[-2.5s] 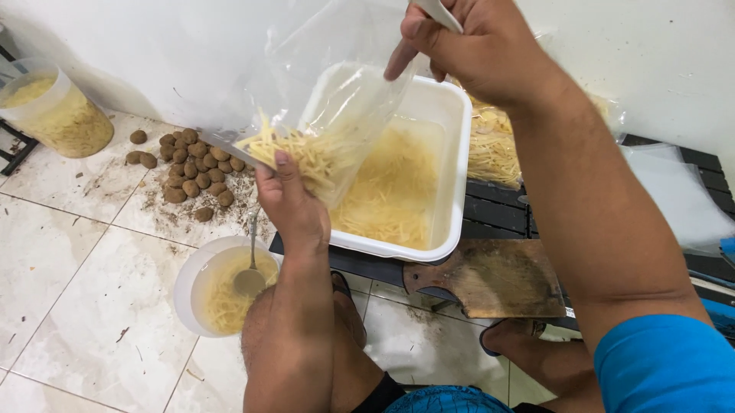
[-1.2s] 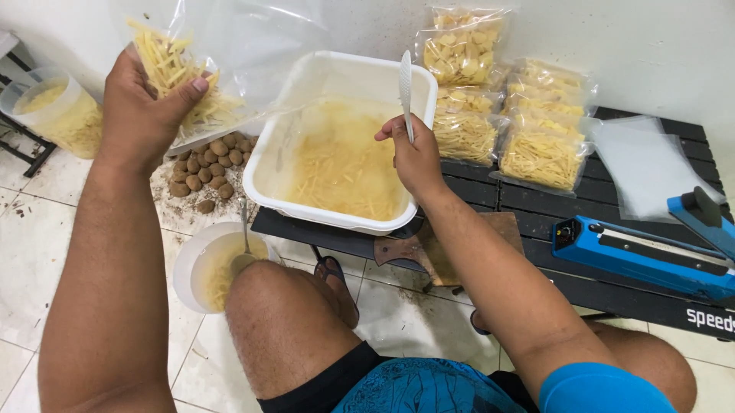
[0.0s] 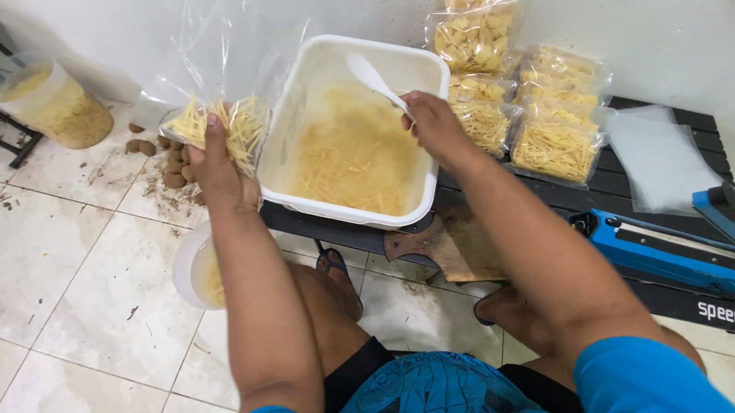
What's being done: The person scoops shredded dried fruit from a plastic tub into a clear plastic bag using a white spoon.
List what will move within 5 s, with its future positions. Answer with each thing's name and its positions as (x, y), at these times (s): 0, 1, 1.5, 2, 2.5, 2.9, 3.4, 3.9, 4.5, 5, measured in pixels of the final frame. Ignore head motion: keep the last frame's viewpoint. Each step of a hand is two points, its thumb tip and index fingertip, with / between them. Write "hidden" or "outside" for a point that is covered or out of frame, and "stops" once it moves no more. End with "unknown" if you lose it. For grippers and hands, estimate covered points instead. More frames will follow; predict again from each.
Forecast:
clear plastic bag with yellow shreds: (224, 92) (231, 103) (232, 105) (227, 103) (225, 103) (226, 104) (229, 100) (228, 99) (234, 100) (255, 104)
white plastic spoon: (377, 83) (380, 147) (334, 180) (324, 191) (326, 188) (329, 181) (350, 188) (348, 193) (353, 178) (376, 152)
left hand: (209, 121)/(201, 115) (216, 125)/(205, 116) (215, 126)/(205, 117) (208, 127)/(204, 117) (204, 129)/(206, 119) (202, 129)/(207, 119) (204, 130)/(207, 120) (203, 130)/(207, 119) (220, 131)/(211, 117) (230, 134)/(221, 117)
right hand: (416, 98)/(396, 107) (404, 132)/(402, 141) (352, 170)/(351, 177) (348, 183)/(344, 189) (351, 181)/(344, 187) (354, 175)/(347, 181) (375, 177)/(370, 186) (379, 189)/(373, 195) (386, 171)/(377, 179) (411, 148)/(401, 154)

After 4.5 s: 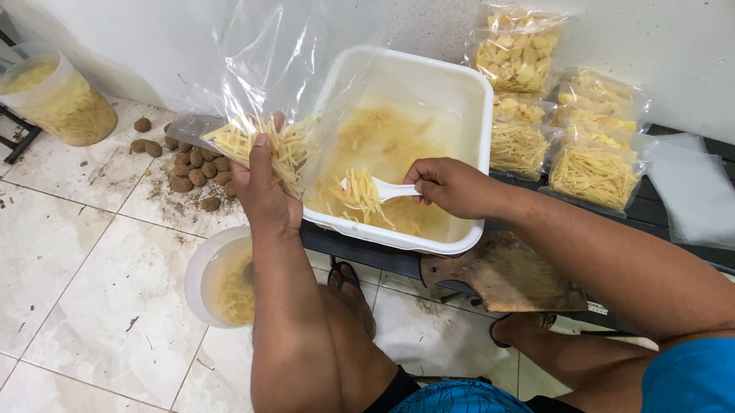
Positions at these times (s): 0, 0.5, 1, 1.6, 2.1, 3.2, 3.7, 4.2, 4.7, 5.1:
clear plastic bag with yellow shreds: (273, 106) (294, 110) (297, 106) (302, 107) (300, 106) (318, 103) (325, 106) (325, 103) (299, 101) (299, 104)
white plastic spoon: (387, 190) (413, 165) (434, 174) (418, 177) (382, 190) (444, 7) (420, 15) (436, 13) (425, 125) (426, 130)
left hand: (260, 138)/(246, 121) (269, 141)/(255, 122) (276, 139)/(261, 118) (280, 139)/(264, 118) (277, 137)/(260, 119) (293, 143)/(274, 118) (298, 142)/(280, 127) (298, 144)/(281, 126) (270, 142)/(259, 127) (271, 138)/(258, 121)
right hand: (422, 185)/(412, 192) (450, 163)/(438, 169) (472, 169)/(461, 174) (452, 173)/(444, 173) (428, 186)/(415, 177) (426, 46)/(420, 50) (415, 53)/(419, 60) (421, 48)/(406, 73) (452, 110)/(448, 106) (451, 105)/(441, 110)

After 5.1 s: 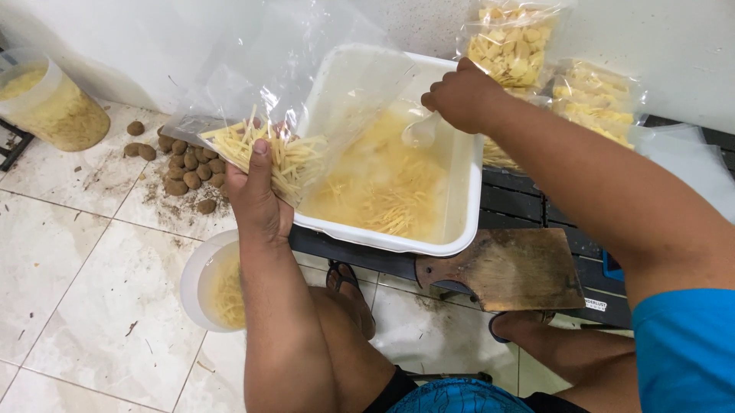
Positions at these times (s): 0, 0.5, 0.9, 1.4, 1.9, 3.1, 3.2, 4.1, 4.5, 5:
white plastic spoon: (423, 127) (406, 208) (361, 208) (346, 205) (351, 199) (407, 163) (406, 178) (484, 65) (419, 19) (321, 38)
left hand: (261, 143)/(247, 124) (259, 144)/(244, 125) (261, 149)/(243, 131) (261, 149)/(244, 130) (257, 146)/(243, 128) (257, 145)/(244, 125) (258, 146)/(243, 128) (262, 147)/(254, 125) (268, 150)/(262, 125) (268, 149)/(279, 134)
right hand: (448, 101)/(438, 107) (424, 197)/(423, 200) (374, 204)/(376, 207) (366, 199)/(366, 205) (371, 193)/(365, 199) (439, 154)/(435, 159) (437, 169)/(432, 172) (526, 59)/(513, 60) outside/(453, 7) (375, 5)/(365, 3)

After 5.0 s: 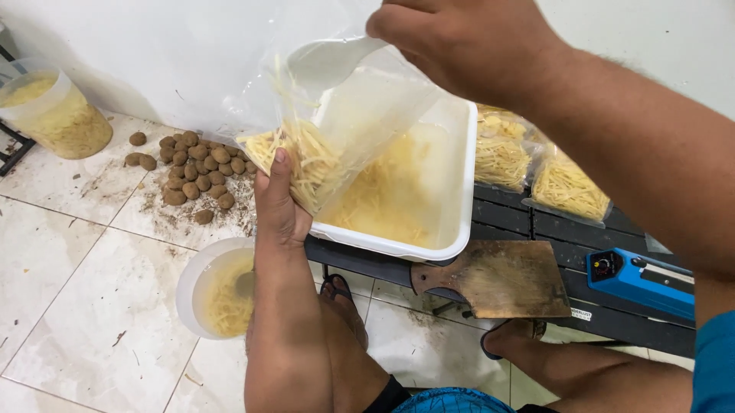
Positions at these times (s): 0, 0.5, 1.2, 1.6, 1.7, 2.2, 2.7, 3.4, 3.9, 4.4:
clear plastic bag with yellow shreds: (316, 120) (288, 121) (291, 121) (290, 121) (290, 122) (292, 122) (293, 120) (290, 121) stops
white plastic spoon: (341, 57) (415, 21) (401, 149) (367, 182) (361, 194) (360, 214) (377, 203) (375, 217) stops
left hand: (282, 155)/(291, 143) (257, 154)/(260, 139) stops
right hand: (390, 32)/(381, 30) (477, 23)/(485, 32) (429, 144)/(419, 144) (385, 179)/(379, 179) (378, 190)/(372, 192) (377, 208)/(371, 214) (399, 198)/(391, 201) (396, 214)/(391, 220) stops

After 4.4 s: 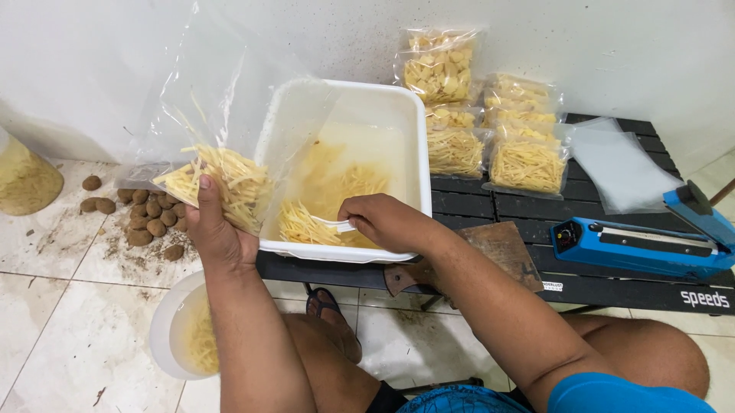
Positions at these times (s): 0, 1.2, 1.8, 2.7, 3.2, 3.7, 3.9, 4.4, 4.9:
clear plastic bag with yellow shreds: (227, 143) (227, 142) (228, 144) (232, 144) (267, 140) (311, 159) (348, 163) (351, 163) (370, 166)
white plastic spoon: (335, 225) (338, 221) (338, 207) (371, 37) (240, 96) (314, 131) (315, 109) (385, 154) (396, 139)
left hand: (204, 184)/(200, 169) (205, 183)/(197, 168) (204, 185)/(198, 170) (218, 180)/(216, 159) (218, 184)/(239, 167) (266, 189)/(288, 165) (316, 210)/(327, 175) (347, 211)/(335, 167) (321, 213)/(346, 176)
right hand: (355, 218)/(352, 226) (358, 215)/(352, 220) (363, 203)/(354, 207) (408, 28)/(393, 35) (267, 51)/(266, 54) (347, 80)/(343, 83) (360, 58)/(371, 64) (411, 115)/(424, 125) (449, 94)/(438, 97)

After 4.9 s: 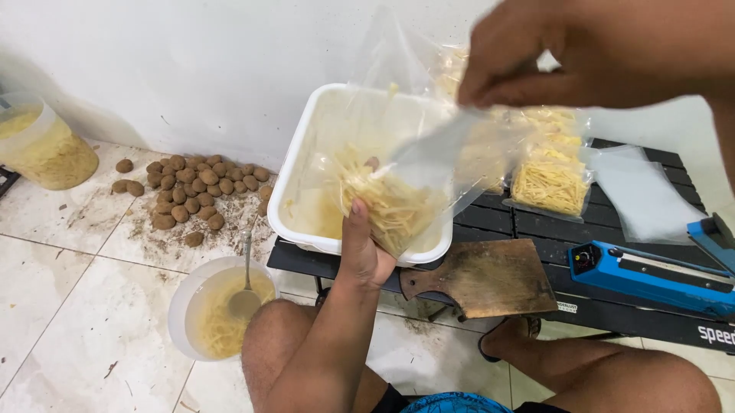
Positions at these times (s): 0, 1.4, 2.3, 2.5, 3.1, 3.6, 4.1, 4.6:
clear plastic bag with yellow shreds: (408, 166) (440, 179) (440, 194) (445, 191) (457, 197) (476, 205) (469, 198) (460, 180)
white plastic spoon: (442, 140) (499, 86) (445, 182) (479, 147) (491, 145) (482, 157) (480, 167) (472, 158)
left hand: (359, 204)/(383, 175) (389, 226)/(389, 167) (375, 218)/(422, 187) (369, 209)/(407, 183) (377, 208)/(411, 190) (415, 221)/(448, 203) (426, 224)/(423, 199) (425, 226)/(425, 199)
right hand: (497, 103)/(486, 105) (562, 70)/(556, 71) (497, 149)/(509, 148) (532, 121)/(524, 112) (542, 116)/(544, 121) (531, 129)/(527, 118) (534, 148)/(541, 141) (528, 143)/(535, 120)

